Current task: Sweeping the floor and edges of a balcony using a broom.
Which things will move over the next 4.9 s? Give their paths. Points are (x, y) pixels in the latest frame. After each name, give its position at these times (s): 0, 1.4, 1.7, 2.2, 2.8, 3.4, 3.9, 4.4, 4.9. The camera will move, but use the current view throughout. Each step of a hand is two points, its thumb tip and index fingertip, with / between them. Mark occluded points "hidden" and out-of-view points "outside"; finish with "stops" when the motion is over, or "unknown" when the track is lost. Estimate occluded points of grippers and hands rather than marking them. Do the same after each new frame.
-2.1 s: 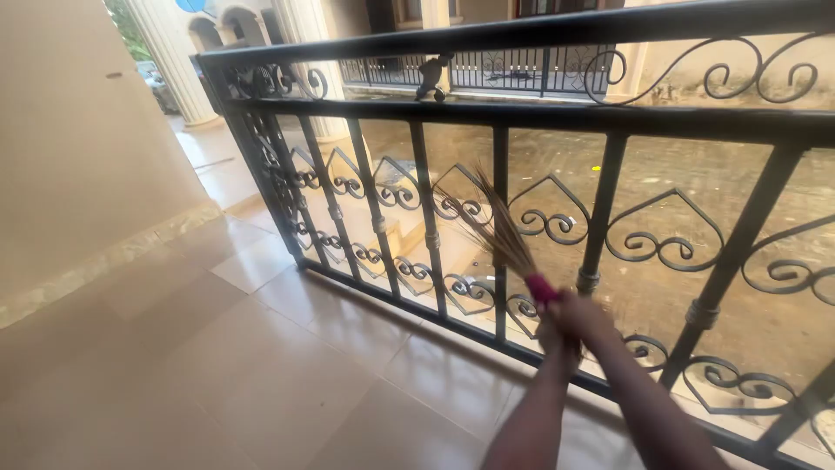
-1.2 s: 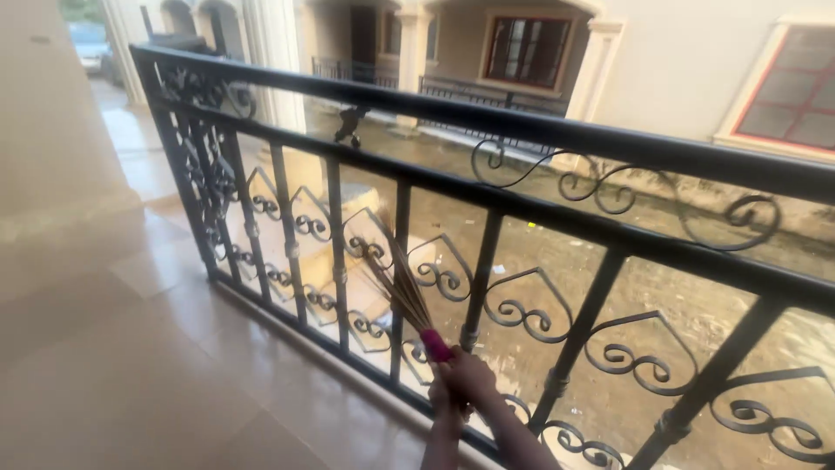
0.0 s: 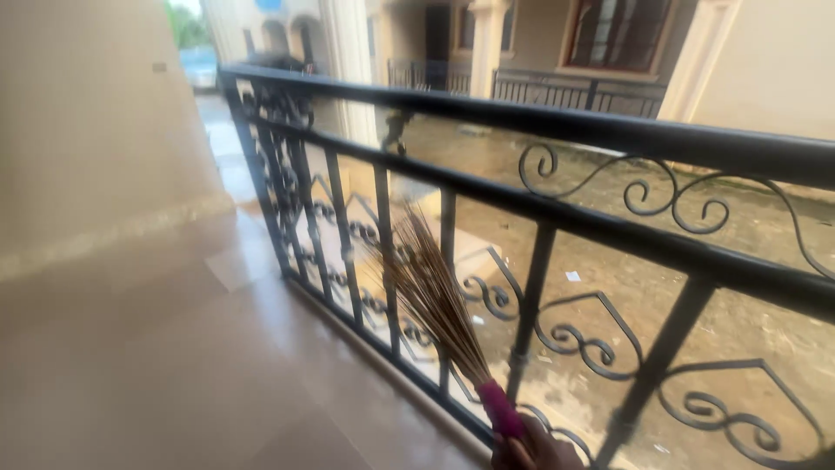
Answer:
stick broom with pink binding: (461, 339) (436, 310) (423, 315) (424, 315) (411, 300) (425, 329) (425, 329) (427, 331) (394, 311)
right hand: (512, 441)/(512, 409) (466, 384)/(475, 376) (467, 391)/(482, 376) (461, 397)/(476, 383) (452, 384)/(458, 367) (452, 391)/(459, 389) (444, 394)/(455, 391) (450, 400)/(461, 393) (446, 404)/(450, 378)

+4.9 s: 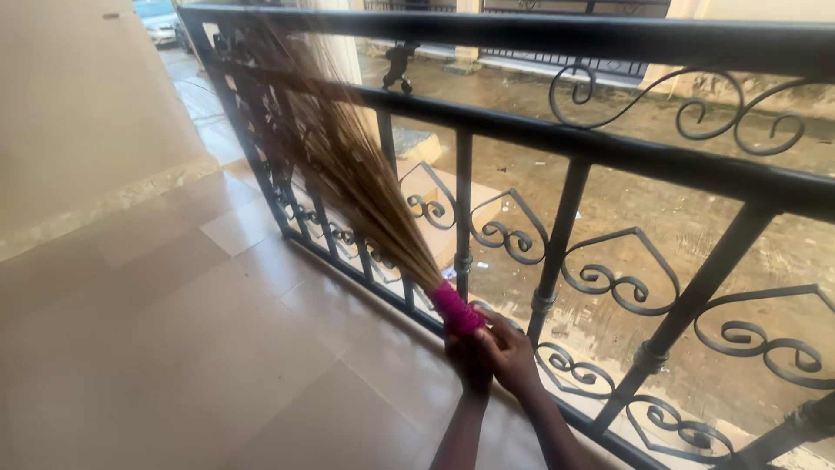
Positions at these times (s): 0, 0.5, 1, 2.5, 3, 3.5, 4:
stick broom with pink binding: (412, 251) (411, 256) (443, 279) (457, 269) (455, 285) (422, 271) (448, 267)
left hand: (461, 330)/(465, 317) (447, 330)/(469, 320) (461, 337)/(484, 327) (465, 327)/(487, 324) (467, 347)/(489, 343) (449, 344)/(464, 337) (458, 335)/(476, 338)
right hand: (477, 333)/(477, 308) (467, 331)/(470, 311) (481, 335)/(488, 329) (492, 326)/(490, 340) (497, 343)/(496, 359) (481, 337)/(471, 351) (491, 335)/(484, 350)

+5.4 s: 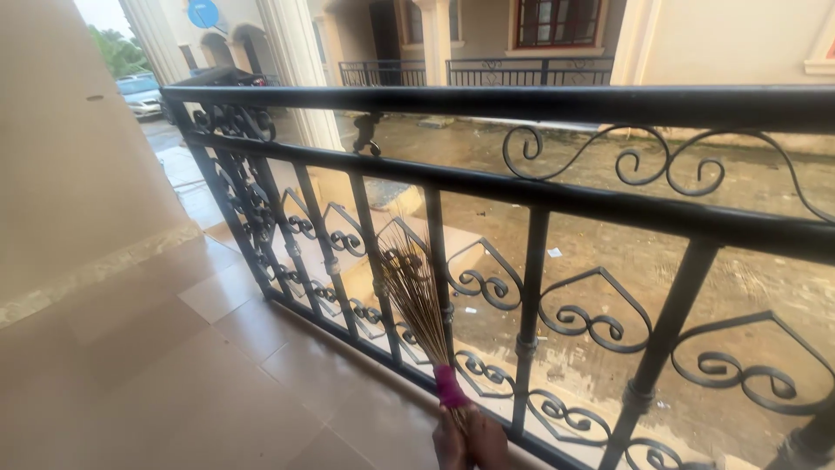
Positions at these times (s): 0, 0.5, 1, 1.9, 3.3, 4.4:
stick broom with pink binding: (433, 342) (437, 338) (431, 328) (418, 301) (412, 314) (424, 302)
right hand: (472, 408)/(471, 417) (468, 418)/(468, 405) (439, 389)/(447, 367) (436, 335)/(421, 338) (413, 342)/(405, 347) (441, 332)/(434, 339)

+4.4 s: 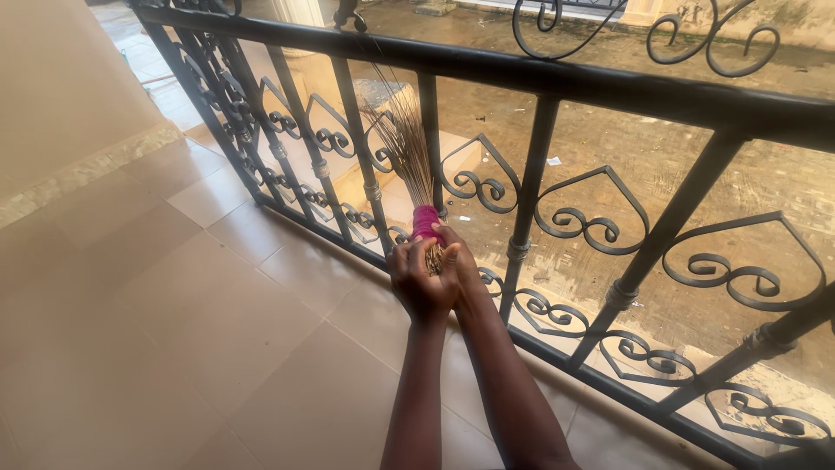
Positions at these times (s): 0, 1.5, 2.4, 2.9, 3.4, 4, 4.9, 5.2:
stick broom with pink binding: (420, 191) (418, 199) (413, 210) (380, 201) (422, 178) (432, 179) stops
left hand: (460, 244)/(432, 242) (422, 256)/(427, 262) (427, 253)/(396, 235) (432, 262)/(375, 225) (446, 256)/(419, 216) (443, 265)/(431, 219) stops
right hand: (437, 222)/(430, 229) (435, 275)/(427, 232) (455, 305)/(453, 291) (436, 276)/(438, 263) (440, 254)/(438, 248) (435, 254)/(430, 241) (458, 253)/(447, 246) (458, 257)/(446, 256)

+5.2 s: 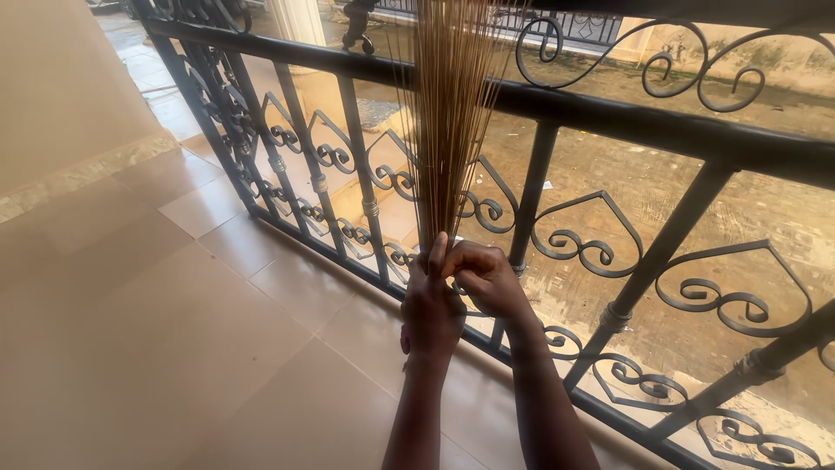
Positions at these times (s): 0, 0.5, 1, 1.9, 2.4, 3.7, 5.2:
stick broom with pink binding: (440, 193) (432, 192) (431, 194) (343, 236) (435, 255) (404, 230) (401, 213)
left hand: (448, 285)/(438, 232) (458, 268)/(435, 231) (455, 271)/(434, 234) (398, 256)/(333, 252) (469, 291)/(457, 286) (438, 308)/(462, 268) (409, 270)/(425, 254)
right hand: (460, 274)/(448, 273) (450, 267)/(441, 261) (458, 271)/(453, 271) (435, 323)/(421, 286) (467, 322)/(464, 312) (483, 310)/(435, 312) (443, 321)/(440, 270)

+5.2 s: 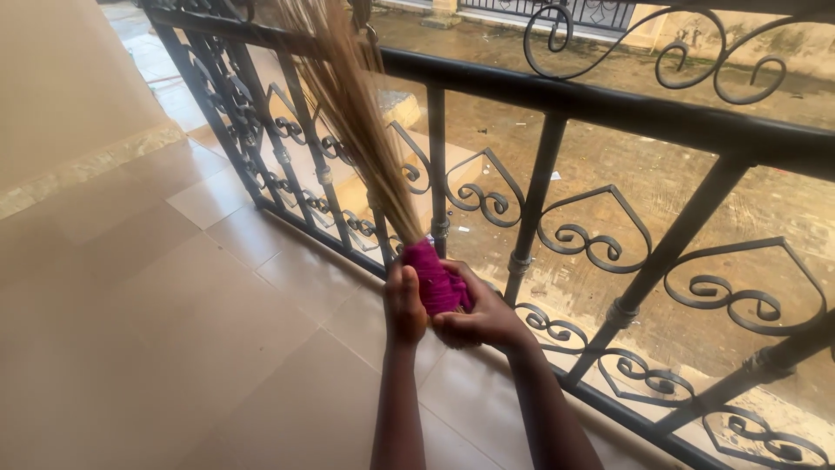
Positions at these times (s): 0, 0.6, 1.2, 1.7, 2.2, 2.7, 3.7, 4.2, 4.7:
stick broom with pink binding: (397, 209) (398, 209) (410, 245) (430, 266) (416, 340) (423, 294) (419, 326) (434, 302) (392, 315)
left hand: (405, 268)/(421, 250) (431, 288)/(429, 253) (429, 285)/(431, 282) (439, 302)/(443, 300) (420, 337)/(433, 343) (440, 312)/(440, 314) (429, 339)/(433, 333) (440, 328)/(438, 319) (402, 342)/(396, 333)
right hand: (439, 320)/(437, 267) (443, 325)/(443, 266) (436, 321)/(437, 293) (445, 327)/(450, 305) (428, 357)/(426, 359) (433, 326)/(432, 328) (431, 347)/(431, 343) (442, 339)/(446, 331) (409, 352)/(408, 346)

